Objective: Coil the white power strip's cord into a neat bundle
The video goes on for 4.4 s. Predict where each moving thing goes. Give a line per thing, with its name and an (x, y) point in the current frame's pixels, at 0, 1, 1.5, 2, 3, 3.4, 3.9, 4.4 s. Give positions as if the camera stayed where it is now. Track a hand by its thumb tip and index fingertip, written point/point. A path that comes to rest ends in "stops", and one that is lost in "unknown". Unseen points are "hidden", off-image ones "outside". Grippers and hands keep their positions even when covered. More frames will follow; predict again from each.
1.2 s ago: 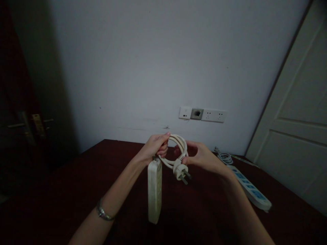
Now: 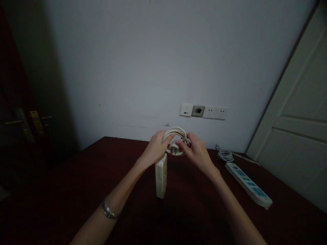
white power strip with cord: (161, 174) (160, 176) (158, 184) (156, 185) (153, 182) (154, 175) (158, 184) (162, 180)
left hand: (173, 136)/(170, 140) (173, 139)/(171, 143) (178, 141)/(178, 144) (175, 143)/(175, 148) (174, 138)/(173, 141) (172, 136)/(169, 139) (174, 137)/(172, 140) (162, 125)/(157, 133)
right hand: (177, 142)/(181, 142) (178, 141)/(181, 142) (182, 142)/(181, 139) (177, 143)/(179, 141) (184, 156)/(181, 153) (181, 152)/(181, 153) (185, 161)/(177, 149) (184, 159)/(175, 151)

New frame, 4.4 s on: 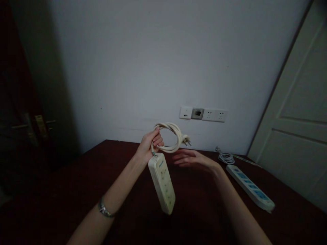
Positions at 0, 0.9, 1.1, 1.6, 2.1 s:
white power strip with cord: (162, 182) (171, 157) (177, 151) (182, 148) (184, 151)
left hand: (162, 128)/(157, 136) (147, 128)/(146, 131) (152, 133)/(153, 133) (160, 142)/(160, 140) (169, 150)/(170, 139)
right hand: (184, 161)/(175, 153) (184, 163)/(180, 157) (190, 148)/(190, 145) (190, 144)/(192, 141) (190, 141)/(192, 139)

